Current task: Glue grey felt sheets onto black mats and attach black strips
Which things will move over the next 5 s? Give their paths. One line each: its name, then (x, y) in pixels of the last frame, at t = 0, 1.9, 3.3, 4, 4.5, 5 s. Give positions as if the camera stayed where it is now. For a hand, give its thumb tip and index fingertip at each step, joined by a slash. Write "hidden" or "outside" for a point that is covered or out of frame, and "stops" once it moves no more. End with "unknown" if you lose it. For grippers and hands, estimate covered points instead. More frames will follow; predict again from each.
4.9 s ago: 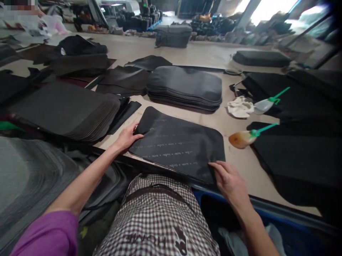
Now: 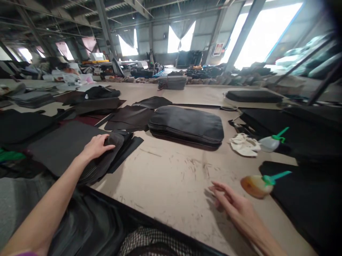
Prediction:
plain black mat: (69, 146) (162, 195) (173, 188) stops
amber glue bottle with green nozzle: (256, 186) (256, 186) (253, 181) (159, 182) (142, 187) (152, 161)
left hand: (114, 145)/(108, 137) (131, 150)/(127, 145) (170, 207)/(178, 190) (174, 212)/(175, 190) unknown
right hand: (215, 192)/(211, 184) (246, 212)/(231, 199) (246, 179)/(260, 175) (160, 183)/(163, 174) (139, 194)/(139, 178) (151, 165)/(149, 154)

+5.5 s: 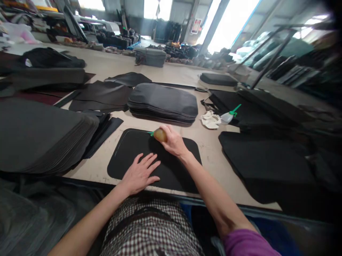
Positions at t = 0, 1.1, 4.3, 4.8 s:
amber glue bottle with green nozzle: (160, 135) (238, 203) (213, 146) (213, 146)
right hand: (160, 139)/(158, 129) (245, 216)/(249, 198) unknown

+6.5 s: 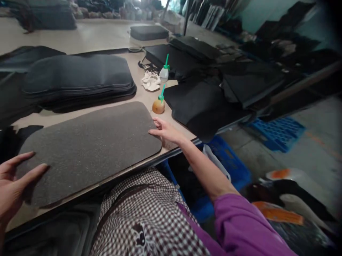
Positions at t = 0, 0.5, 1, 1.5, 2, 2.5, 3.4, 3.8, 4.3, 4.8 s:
grey felt sheet: (94, 148) (98, 148) (102, 147) (112, 145) stops
right hand: (149, 132)/(148, 122) (151, 135)/(151, 125) (151, 136)/(151, 126) (149, 136)/(153, 127) (149, 139)/(147, 129) (151, 140)/(147, 136) (84, 201)/(69, 192) (63, 175)/(51, 170) (69, 157)/(54, 149) (54, 160)/(46, 149)

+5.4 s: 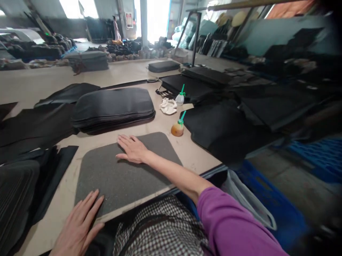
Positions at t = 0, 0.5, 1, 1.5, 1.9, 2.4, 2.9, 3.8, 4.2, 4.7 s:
amber glue bottle with green nozzle: (177, 129) (177, 129) (176, 128) (149, 141) (91, 178) (82, 191) (90, 158) (88, 188) (99, 145) (109, 143)
left hand: (100, 220)/(101, 198) (101, 218)/(103, 195) (128, 185)/(127, 168) (128, 184)/(125, 167) (123, 182)/(118, 168) (125, 181)/(118, 167) (123, 182)/(117, 166) (122, 179)/(119, 168) (117, 176)/(111, 161) (117, 172)/(111, 158)
right hand: (116, 157)/(118, 141) (147, 151)/(148, 142) (171, 134)/(180, 124) (147, 154)/(144, 135) (85, 185)/(88, 169) (77, 200)/(72, 184) (81, 166)/(86, 152) (77, 197)/(84, 181) (91, 152)/(97, 140) (108, 148)/(102, 137)

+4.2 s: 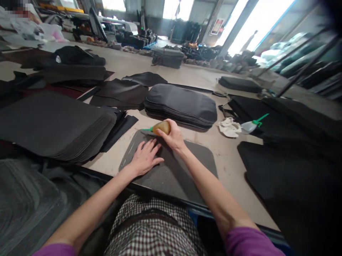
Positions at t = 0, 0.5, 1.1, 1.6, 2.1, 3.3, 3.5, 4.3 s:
amber glue bottle with green nozzle: (162, 128) (170, 131) (226, 147) (257, 163) (153, 174) (303, 232) (297, 217) (282, 202)
left hand: (163, 159)/(160, 145) (160, 157)/(159, 143) (158, 156)/(158, 143) (153, 150)/(154, 140) (126, 164)/(128, 155) unknown
right hand: (157, 130)/(162, 123) (168, 134)/(168, 124) (221, 151)/(224, 139) (251, 164)/(257, 154) (146, 179)/(150, 162) (303, 240)/(299, 217) (296, 220)/(298, 204) (289, 205)/(284, 194)

